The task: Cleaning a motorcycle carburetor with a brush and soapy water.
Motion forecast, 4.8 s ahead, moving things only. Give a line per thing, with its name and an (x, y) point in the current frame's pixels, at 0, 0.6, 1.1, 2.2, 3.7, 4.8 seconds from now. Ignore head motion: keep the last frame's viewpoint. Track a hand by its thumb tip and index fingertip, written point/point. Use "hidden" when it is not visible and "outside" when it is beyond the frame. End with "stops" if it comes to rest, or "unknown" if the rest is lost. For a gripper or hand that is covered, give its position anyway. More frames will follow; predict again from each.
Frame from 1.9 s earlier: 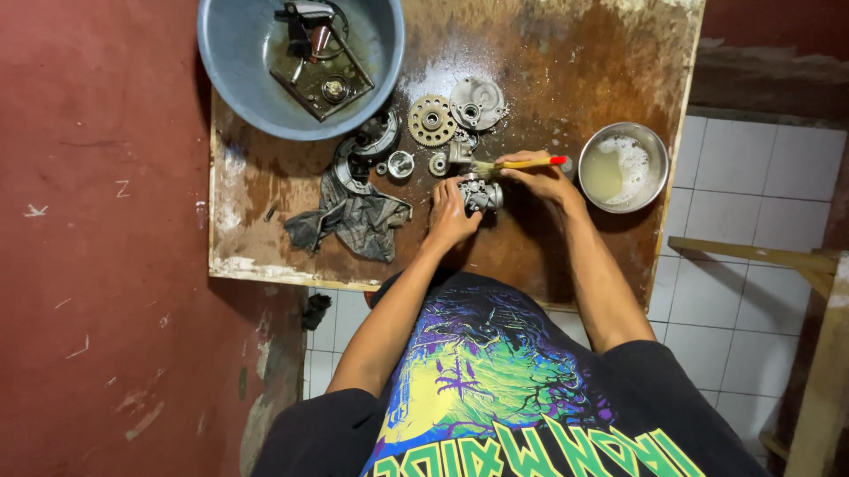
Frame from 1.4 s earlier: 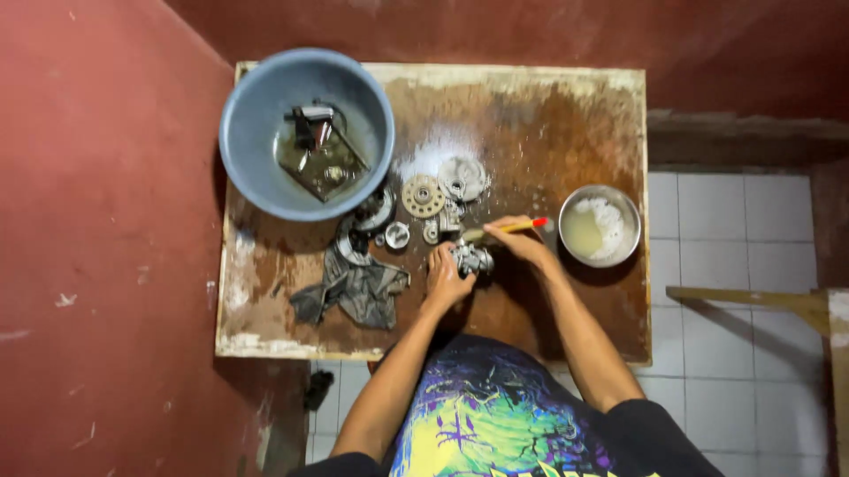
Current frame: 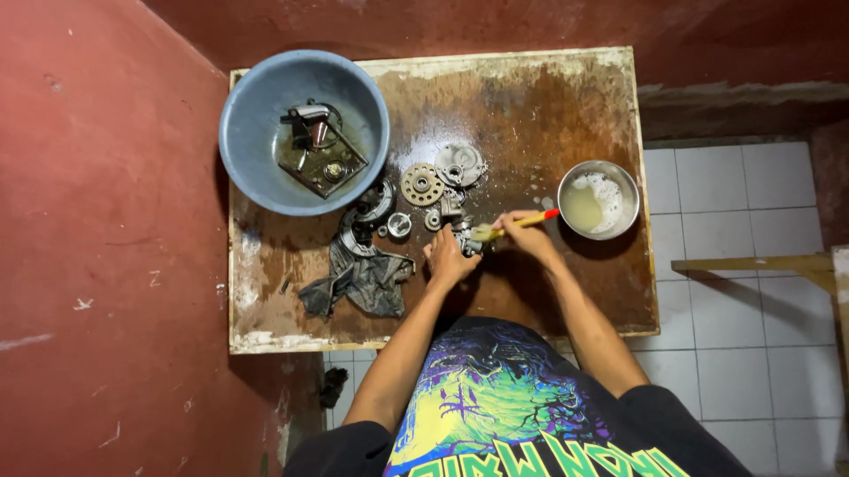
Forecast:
grey metal carburetor: (468, 240) (473, 241) (474, 242) (463, 239) (428, 242) (420, 248)
yellow paintbrush with red tip: (516, 224) (536, 228) (532, 246) (540, 210) (517, 227) (498, 246)
left hand: (479, 257)/(446, 222) (480, 257)/(447, 223) (481, 257)/(448, 224) (453, 239)/(453, 225) (392, 233)/(433, 230) (381, 237)/(439, 226)
right hand: (500, 219)/(496, 229) (521, 225)/(517, 216) (517, 255)/(508, 245) (522, 210)/(520, 208) (480, 226)/(477, 213) (477, 232)/(471, 225)

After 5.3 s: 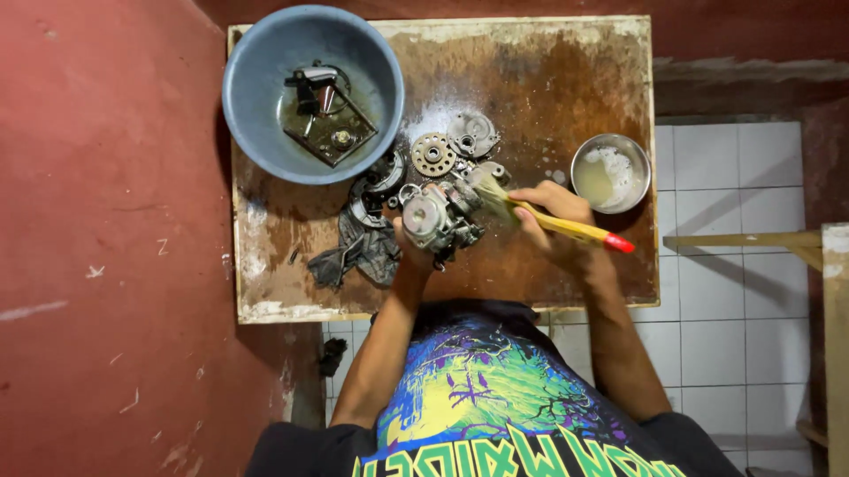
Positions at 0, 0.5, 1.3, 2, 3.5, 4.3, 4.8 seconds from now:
grey metal carburetor: (442, 217) (418, 212) (437, 210) (460, 191) (432, 213) (427, 213) (438, 209)
yellow paintbrush with red tip: (550, 221) (541, 237) (549, 176) (539, 161) (609, 183) (639, 186) (648, 194)
left hand: (399, 210)/(455, 188) (402, 215)/(440, 199) (406, 214)/(455, 198) (429, 193)/(441, 182) (386, 199)/(444, 173) (379, 197)/(444, 172) (395, 198)/(445, 181)
right hand: (522, 206)/(521, 194) (507, 218)/(506, 204) (536, 167)/(517, 154) (512, 151)/(501, 158) (595, 176)/(599, 171) (622, 177)/(622, 175) (646, 181)/(645, 181)

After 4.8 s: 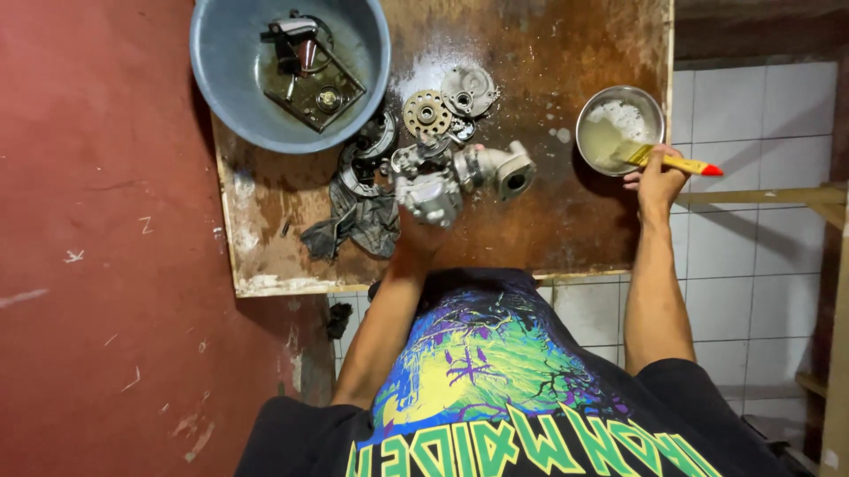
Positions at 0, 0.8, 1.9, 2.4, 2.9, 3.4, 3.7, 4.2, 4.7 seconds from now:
grey metal carburetor: (439, 179) (450, 187) (460, 191) (440, 188) (436, 185) (428, 175) (421, 182) (426, 178) (425, 174)
yellow paintbrush with red tip: (666, 160) (678, 167) (569, 234) (523, 227) (529, 227) (501, 223) (526, 221) (523, 217) (520, 211)
left hand: (392, 167)/(446, 149) (409, 168)/(448, 160) (424, 179)/(463, 175) (403, 186)/(446, 175) (403, 189)/(442, 174) (387, 185)/(434, 167) (374, 180)/(426, 161) (384, 186)/(424, 168) (384, 180)/(416, 167)
right hand: (665, 146)/(663, 145) (688, 149)/(677, 145) (527, 216)/(527, 191) (493, 200)/(494, 182) (500, 202)/(499, 187) (466, 204)/(467, 188) (487, 215)/(482, 204) stops

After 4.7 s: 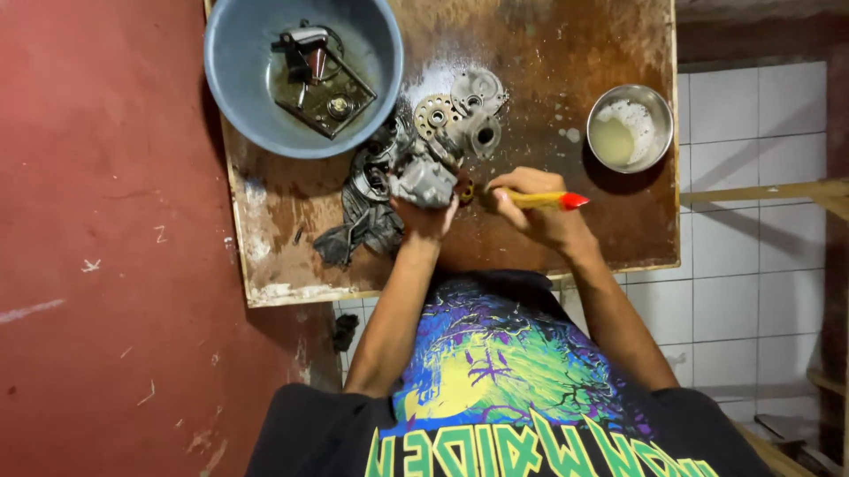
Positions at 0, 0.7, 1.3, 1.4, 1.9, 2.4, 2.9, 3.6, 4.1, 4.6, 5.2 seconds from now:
grey metal carburetor: (431, 168) (437, 165) (439, 167) (442, 164) (440, 163) (449, 171) (454, 167) (450, 164) (458, 163) (470, 175) (472, 177)
yellow paintbrush with red tip: (531, 200) (575, 188) (547, 155) (535, 174) (553, 163) (563, 135) (560, 150) (546, 155) (562, 160) (599, 130) (538, 156)
left hand: (389, 174)/(421, 161) (421, 172)/(402, 149) (449, 170)/(428, 150) (408, 163)/(417, 138) (414, 167)/(412, 141) (424, 169)/(411, 145) (433, 165)/(424, 144) (430, 165)/(425, 146) (430, 166)/(426, 143) (441, 169)/(446, 142) (453, 169)/(458, 143)
right hand: (493, 200)/(492, 192) (536, 171)/(528, 170) (512, 138)/(502, 144) (505, 158)/(496, 171) (523, 158)/(506, 168) (525, 133)/(511, 143) (526, 132)/(520, 139) (523, 141)/(518, 149) (532, 145)/(531, 148) (557, 112)/(555, 115) (516, 139)/(513, 141)

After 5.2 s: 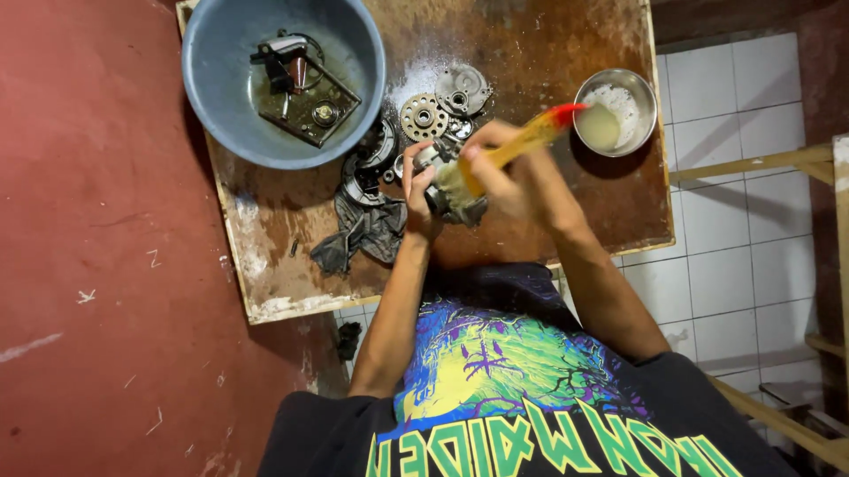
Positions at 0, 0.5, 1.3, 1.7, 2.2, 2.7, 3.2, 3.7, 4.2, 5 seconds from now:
grey metal carburetor: (447, 179) (443, 178) (430, 174) (439, 177) (442, 177) (447, 176) (448, 180) (452, 187) (476, 200) (489, 195)
yellow paintbrush with red tip: (507, 152) (504, 197) (525, 179) (576, 180) (526, 228) (534, 227) (545, 214) (554, 171) (591, 150) (520, 175)
left hand: (428, 172)/(431, 146) (414, 167)/(421, 142) (400, 176)/(405, 149) (409, 177)/(409, 147) (413, 173)/(408, 149) (425, 174)/(414, 151) (432, 185)/(409, 158) (443, 190)/(431, 160) (463, 207)/(445, 169) (501, 230)/(450, 209)
right hand: (483, 138)/(481, 140) (472, 185)/(470, 178) (502, 165)/(491, 170) (547, 155)/(542, 152) (495, 214)/(483, 197) (497, 209)/(493, 188) (502, 205)/(498, 190) (500, 180)/(494, 172) (535, 141)/(524, 145) (535, 173)/(500, 184)

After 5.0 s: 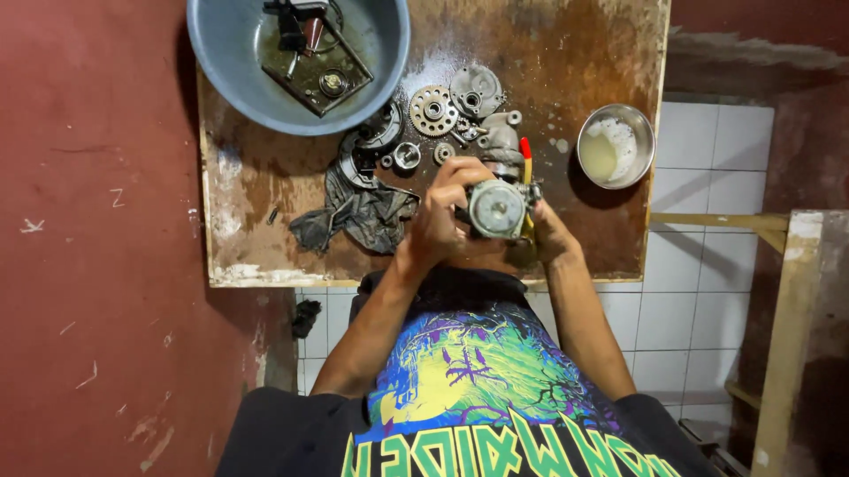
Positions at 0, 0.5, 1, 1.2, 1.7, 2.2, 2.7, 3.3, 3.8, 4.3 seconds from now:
grey metal carburetor: (499, 199) (490, 190) (430, 186) (414, 184) (425, 192) (422, 191) (425, 178) (435, 191) (436, 201) (441, 198)
yellow paintbrush with red tip: (527, 186) (529, 159) (564, 159) (645, 147) (632, 165) (643, 153) (651, 150) (660, 164) (530, 184) (518, 203)
left hand: (510, 235)/(466, 204) (488, 242)/(440, 139) (380, 189)/(436, 157) (354, 177)/(425, 153) (388, 168)/(416, 165) (385, 169)/(425, 163) (394, 156)/(431, 152) (402, 173)/(433, 169) (408, 178)/(434, 173) (414, 174)/(445, 179)
right hand: (542, 186)/(505, 190) (496, 191)/(487, 169) (542, 175)/(529, 173) (643, 129)/(632, 118) (614, 167)/(625, 162) (627, 148)/(630, 145) (642, 148)/(641, 141) (646, 149)/(652, 141) (494, 179)/(495, 162) (479, 199)/(481, 183)

